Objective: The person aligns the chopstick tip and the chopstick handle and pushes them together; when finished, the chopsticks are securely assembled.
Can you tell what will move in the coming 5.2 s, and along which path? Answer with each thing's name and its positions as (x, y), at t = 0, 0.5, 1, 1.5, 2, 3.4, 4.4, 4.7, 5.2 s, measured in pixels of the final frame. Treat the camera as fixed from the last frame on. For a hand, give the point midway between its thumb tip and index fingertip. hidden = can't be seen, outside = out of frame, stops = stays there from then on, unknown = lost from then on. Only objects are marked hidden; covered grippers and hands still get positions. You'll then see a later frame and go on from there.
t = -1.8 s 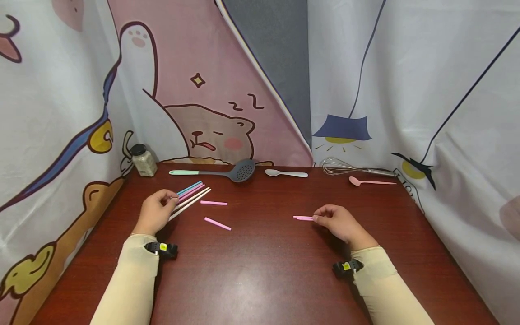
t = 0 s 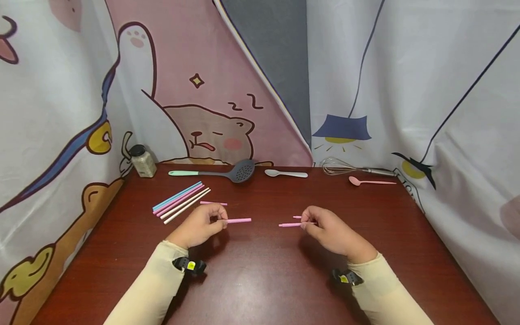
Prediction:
pink chopstick handle: (236, 220) (251, 225) (252, 228) (252, 226) (253, 225) (250, 216) (251, 213) (235, 205) (192, 190)
pink chopstick tip: (296, 225) (290, 224) (290, 225) (291, 223) (292, 220) (289, 216) (289, 214) (271, 203) (221, 181)
left hand: (232, 224) (245, 229) (246, 231) (246, 230) (247, 231) (245, 219) (240, 214) (226, 205) (186, 194)
right hand: (309, 227) (301, 227) (301, 227) (302, 223) (303, 220) (303, 218) (303, 215) (308, 211) (317, 205)

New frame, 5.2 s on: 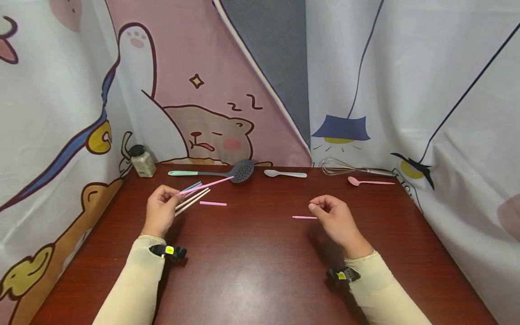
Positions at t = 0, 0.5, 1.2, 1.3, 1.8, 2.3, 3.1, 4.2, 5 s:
pink chopstick handle: (192, 190) (186, 202) (184, 212) (184, 212) hidden hidden hidden (180, 216) (180, 216)
pink chopstick tip: (220, 181) (210, 193) (204, 197) stops
pink chopstick handle: (214, 203) (214, 203) (214, 203) (214, 203) (214, 203) (214, 203) (216, 223) (250, 222) (250, 221)
pink chopstick tip: (307, 218) (307, 218) (307, 218) (307, 218) (307, 218) (307, 219) (309, 237) (291, 224) (290, 218)
left hand: (186, 194) (181, 205) (175, 221) (175, 221) (207, 208) (209, 209) (209, 225) (242, 228) (242, 226)
right hand: (316, 205) (322, 207) (323, 207) (323, 208) (317, 218) (315, 223) (321, 239) (303, 227) (303, 222)

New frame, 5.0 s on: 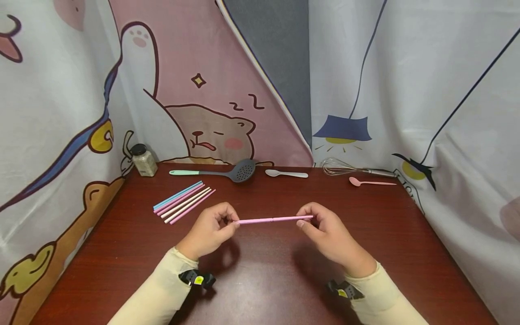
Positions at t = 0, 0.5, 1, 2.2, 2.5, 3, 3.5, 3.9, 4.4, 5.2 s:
pink chopstick handle: (253, 220) (251, 218) (251, 216) (251, 213) (251, 214) (251, 215) (251, 215) (252, 215) (250, 215) (203, 210)
pink chopstick tip: (292, 218) (290, 214) (289, 213) (290, 214) (290, 214) (289, 214) (289, 214) (289, 213) (287, 214) (230, 198)
left hand: (244, 225) (241, 222) (240, 218) (238, 214) (239, 215) (239, 217) (240, 218) (240, 218) (239, 218) (196, 216)
right hand: (304, 222) (311, 216) stops

